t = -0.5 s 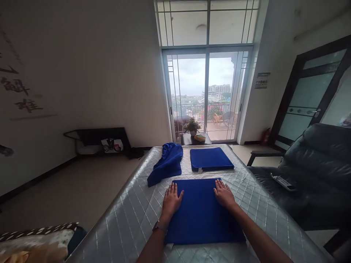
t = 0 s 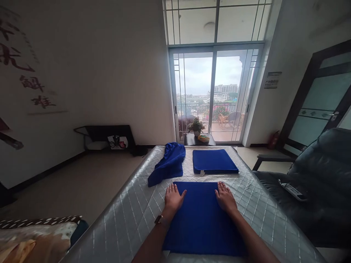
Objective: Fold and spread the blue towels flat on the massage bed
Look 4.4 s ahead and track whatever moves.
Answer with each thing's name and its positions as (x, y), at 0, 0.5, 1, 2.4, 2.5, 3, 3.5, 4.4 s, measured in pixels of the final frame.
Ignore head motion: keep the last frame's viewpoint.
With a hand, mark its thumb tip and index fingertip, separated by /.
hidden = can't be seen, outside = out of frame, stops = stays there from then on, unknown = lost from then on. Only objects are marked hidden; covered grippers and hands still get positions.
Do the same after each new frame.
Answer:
left hand: (185, 190)/(175, 184) (212, 189)/(206, 182) (185, 188)/(178, 182) (183, 202)/(176, 192) (184, 202)/(176, 192) (227, 223)/(222, 207) (181, 228)/(178, 211) (171, 253)/(174, 243)
right hand: (216, 191)/(218, 183) (216, 191)/(218, 183) (217, 191)/(218, 182) (219, 198)/(221, 189) (221, 201)/(221, 191) (225, 230)/(223, 214) (223, 228)/(223, 213) (240, 249)/(234, 251)

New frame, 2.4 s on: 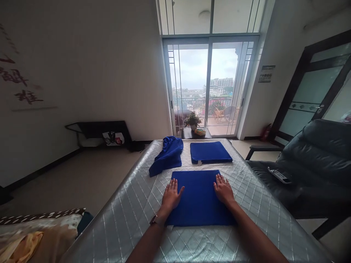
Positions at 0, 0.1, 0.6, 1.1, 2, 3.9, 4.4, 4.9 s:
blue towel: (199, 197) (199, 197) (199, 197) (199, 197) (198, 197) hidden hidden (213, 140)
left hand: (183, 188)/(176, 181) (183, 188)/(176, 181) (222, 202)/(217, 190) (182, 208)/(179, 196) (175, 228)/(176, 221) unknown
right hand: (215, 183)/(217, 176) (216, 185)/(216, 177) (220, 208)/(218, 196) (218, 207)/(218, 195) (232, 220)/(227, 222) unknown

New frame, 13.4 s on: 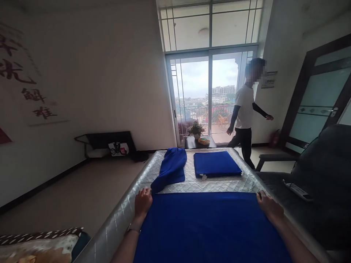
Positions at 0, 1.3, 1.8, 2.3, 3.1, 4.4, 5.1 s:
blue towel: (208, 229) (206, 234) (203, 234) stops
left hand: (149, 194)/(152, 191) (157, 202)/(159, 193) (203, 204)/(203, 195) (158, 205)/(156, 196) (201, 202)/(202, 194) (198, 206)/(196, 196) (158, 201)/(153, 194)
right hand: (258, 193)/(257, 195) (259, 194)/(259, 193) (202, 204)/(199, 195) (248, 203)/(248, 193) (202, 205)/(201, 195) (209, 205)/(208, 195) (249, 203)/(251, 194)

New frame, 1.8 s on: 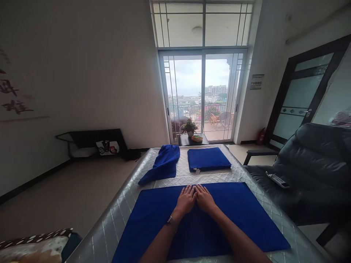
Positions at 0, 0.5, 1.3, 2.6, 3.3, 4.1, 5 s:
left hand: (196, 194)/(196, 187) (154, 198)/(151, 190) (195, 193)/(195, 185) (192, 196)/(190, 188) (154, 194)/(148, 188) (181, 228)/(180, 211) (199, 242)/(200, 220)
right hand: (196, 194)/(193, 187) (236, 191)/(236, 183) (196, 195)/(195, 187) (202, 195)/(201, 186) (237, 191)/(239, 184) (209, 225)/(210, 210) (197, 234)/(198, 218)

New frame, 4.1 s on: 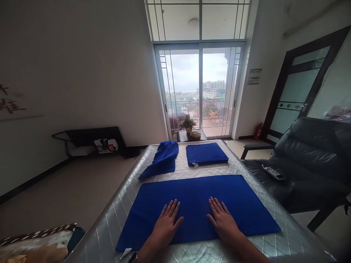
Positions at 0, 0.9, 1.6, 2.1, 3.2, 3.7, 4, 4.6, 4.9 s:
left hand: (181, 218)/(180, 203) (198, 230)/(199, 210) (143, 235)/(142, 222) (195, 209)/(192, 195) (200, 194)/(196, 185) (168, 194)/(162, 186) (148, 199)/(141, 192) (195, 186)/(194, 179) (195, 187)/(192, 180)
right hand: (207, 214)/(208, 201) (196, 223)/(197, 208) (250, 217)/(246, 210) (199, 207)/(200, 196) (196, 193)/(196, 185) (223, 189)/(225, 181) (240, 189)/(243, 181) (194, 185)/(193, 179) (195, 187)/(194, 179)

